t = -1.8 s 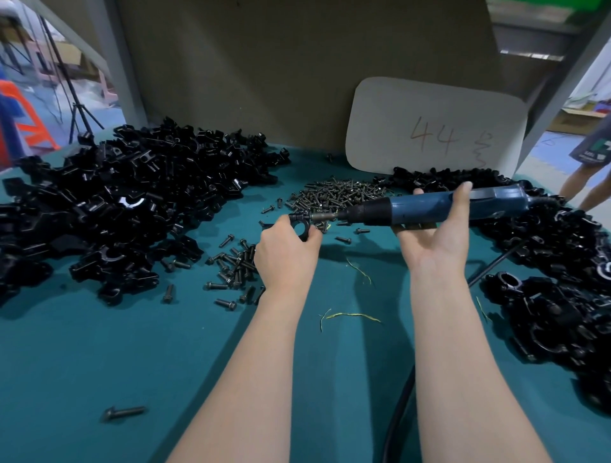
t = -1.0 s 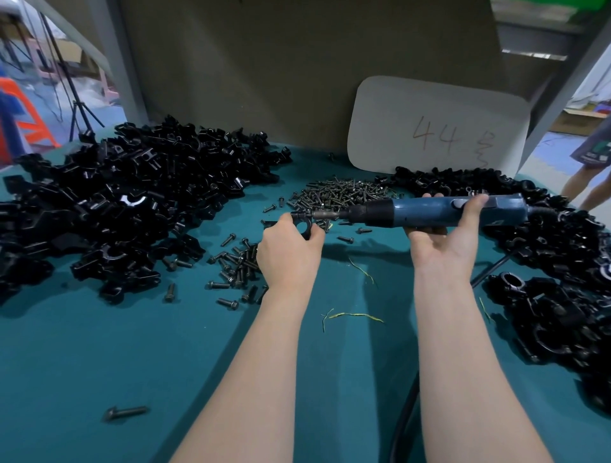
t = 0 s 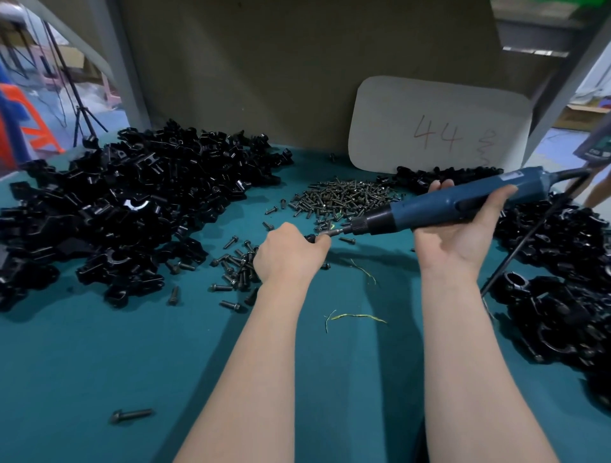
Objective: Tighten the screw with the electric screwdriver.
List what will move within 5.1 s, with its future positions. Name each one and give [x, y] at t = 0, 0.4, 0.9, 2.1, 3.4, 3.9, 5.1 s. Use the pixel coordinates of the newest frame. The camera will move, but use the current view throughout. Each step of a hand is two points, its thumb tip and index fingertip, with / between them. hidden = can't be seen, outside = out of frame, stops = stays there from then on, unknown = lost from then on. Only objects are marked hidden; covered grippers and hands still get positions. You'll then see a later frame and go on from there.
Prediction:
blue electric screwdriver: [445, 206] [440, 210] [432, 208] [431, 214] [431, 215] [428, 207] [430, 208]
black clamp part: [308, 239] [304, 240] [299, 234] [296, 225] [300, 213] [306, 213] [303, 227]
left hand: [319, 232]/[299, 252] [314, 233]/[294, 252] [308, 228]/[290, 247] [302, 220]/[289, 214] [311, 201]/[301, 198] [314, 200]/[316, 200] [312, 225]/[283, 214]
right hand: [500, 182]/[462, 174] [488, 183]/[462, 184] [469, 180]/[449, 180] [472, 184]/[449, 195] [481, 188]/[451, 191] [464, 184]/[446, 187] [464, 178]/[450, 186]

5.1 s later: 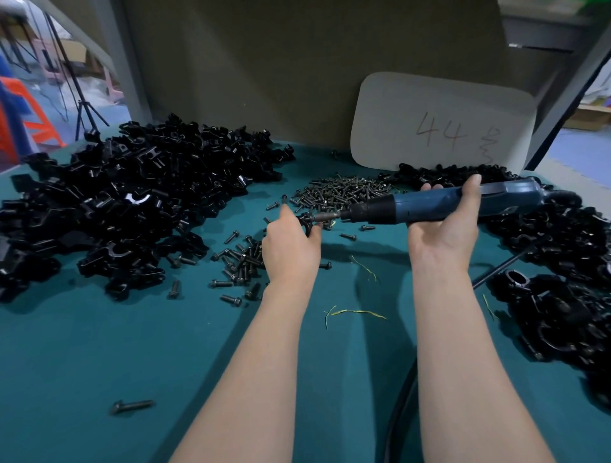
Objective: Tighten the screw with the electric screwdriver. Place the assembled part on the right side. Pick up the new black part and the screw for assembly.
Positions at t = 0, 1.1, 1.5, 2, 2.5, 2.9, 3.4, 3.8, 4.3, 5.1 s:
blue electric screwdriver: [432, 204] [429, 205] [439, 230] [402, 240] stops
black clamp part: [304, 222] [301, 221] [290, 212] [305, 217] [278, 209] [284, 202] [312, 211] [321, 213] [324, 210] [317, 206]
left hand: [313, 220]/[284, 210] [309, 219]/[281, 208] [308, 201]/[276, 189] [316, 212]/[287, 188] [296, 198]/[271, 194] [301, 192]/[275, 179] [324, 204]/[299, 172] [331, 219]/[301, 171] [335, 218]/[311, 179] [324, 207]/[292, 174]
right hand: [466, 175]/[453, 183] [453, 178]/[449, 185] [433, 186]/[473, 203] [370, 201]/[382, 196] [320, 217]/[323, 216] [305, 205]/[297, 201] [330, 214]/[321, 208] [321, 208]/[320, 209] [329, 203]/[332, 206] [338, 207]/[331, 211]

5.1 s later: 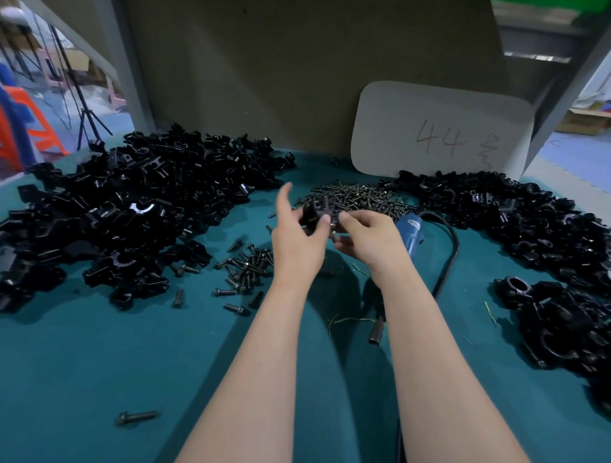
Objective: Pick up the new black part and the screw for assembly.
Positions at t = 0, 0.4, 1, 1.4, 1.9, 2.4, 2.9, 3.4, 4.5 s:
black clamp part: [319, 214] [299, 214] [311, 219] [322, 220] [324, 221] [321, 223] [323, 223] [323, 220] [324, 226]
dark metal screw: [327, 273] [325, 269] [342, 216] hidden hidden hidden hidden hidden hidden
left hand: [326, 216]/[294, 183] [311, 215]/[294, 204] [323, 218]/[302, 198] [333, 223]/[320, 200] [334, 224]/[324, 202] [331, 223]/[318, 204] [333, 223]/[318, 204] [332, 221]/[318, 204] [325, 234]/[309, 194]
right hand: [340, 215]/[333, 219] [324, 258]/[327, 257] [346, 212]/[343, 207] [333, 210]/[334, 209] [340, 209]/[341, 208] [349, 206]/[345, 203] [338, 210]/[335, 212] [336, 207]/[334, 208] [322, 218]/[336, 204]

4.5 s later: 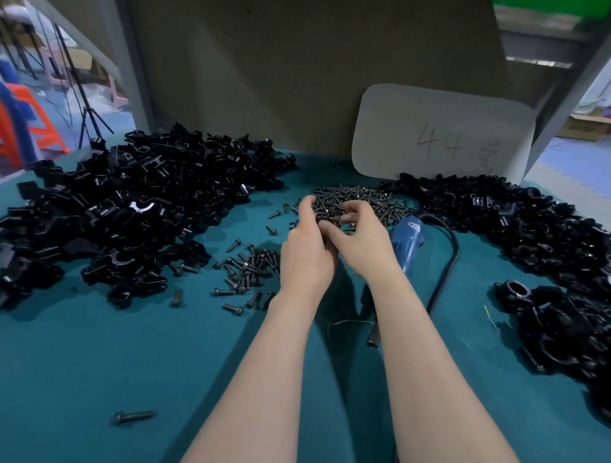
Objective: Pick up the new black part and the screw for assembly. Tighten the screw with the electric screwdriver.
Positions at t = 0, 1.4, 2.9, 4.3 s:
blue electric screwdriver: [403, 255] [403, 255] [402, 259] [439, 231]
black clamp part: [324, 227] [327, 220] [322, 222] [311, 233]
left hand: [325, 235]/[309, 195] [333, 222]/[315, 200] [321, 207]/[331, 217] [321, 231]/[309, 237]
right hand: [322, 219]/[336, 205] [326, 213]/[339, 198] [390, 240]/[416, 246] [479, 202]/[470, 220]

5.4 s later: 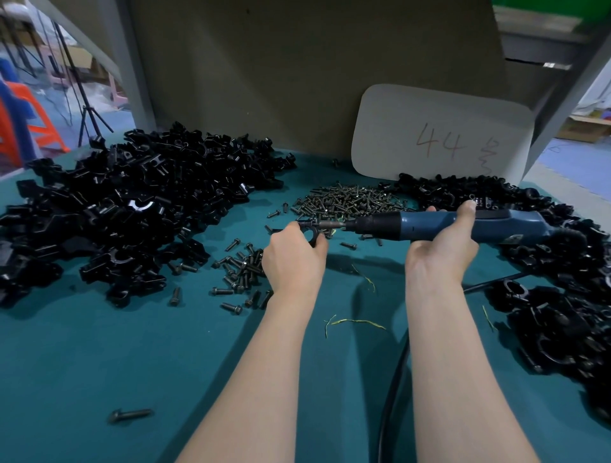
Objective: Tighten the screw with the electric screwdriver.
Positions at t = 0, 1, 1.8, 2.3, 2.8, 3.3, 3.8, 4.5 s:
blue electric screwdriver: [435, 225] [427, 219] [431, 212] [427, 211] [426, 211] [423, 212] [421, 207] [426, 206]
right hand: [462, 202]/[458, 217] [469, 194]/[463, 207] [456, 186]/[456, 193] [453, 187]/[457, 191] [451, 188]/[457, 193] [449, 189]/[454, 194] [446, 184]/[450, 187] [458, 179]/[448, 181]

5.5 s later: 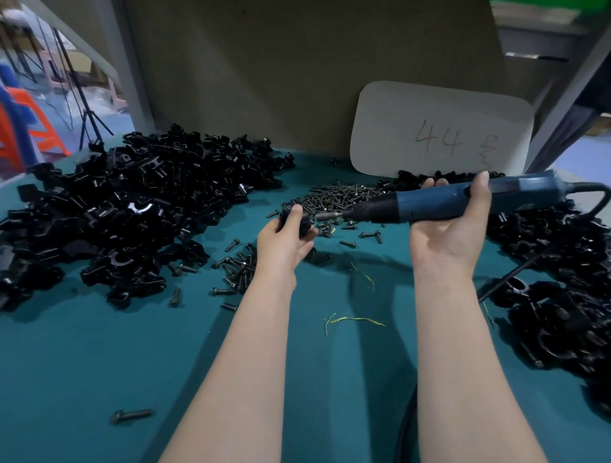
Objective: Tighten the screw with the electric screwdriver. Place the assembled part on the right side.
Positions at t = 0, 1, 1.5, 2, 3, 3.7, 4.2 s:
blue electric screwdriver: [437, 202] [420, 187] [411, 183] [406, 177] [400, 178] [440, 204] [403, 263]
black clamp part: [297, 219] [285, 220] [281, 221] [281, 221] [278, 222] [289, 217] [319, 207]
left hand: [299, 207]/[304, 216] [295, 210]/[298, 219] [288, 210]/[296, 222] [289, 213]/[297, 224] [287, 211]/[292, 223] [299, 214]/[285, 198] [324, 219]/[322, 191]
right hand: [474, 175]/[462, 178] [439, 157]/[455, 156] [427, 152]/[452, 148] [413, 148]/[443, 135] [405, 150]/[431, 135] [483, 153]/[444, 174] [394, 242]/[414, 224]

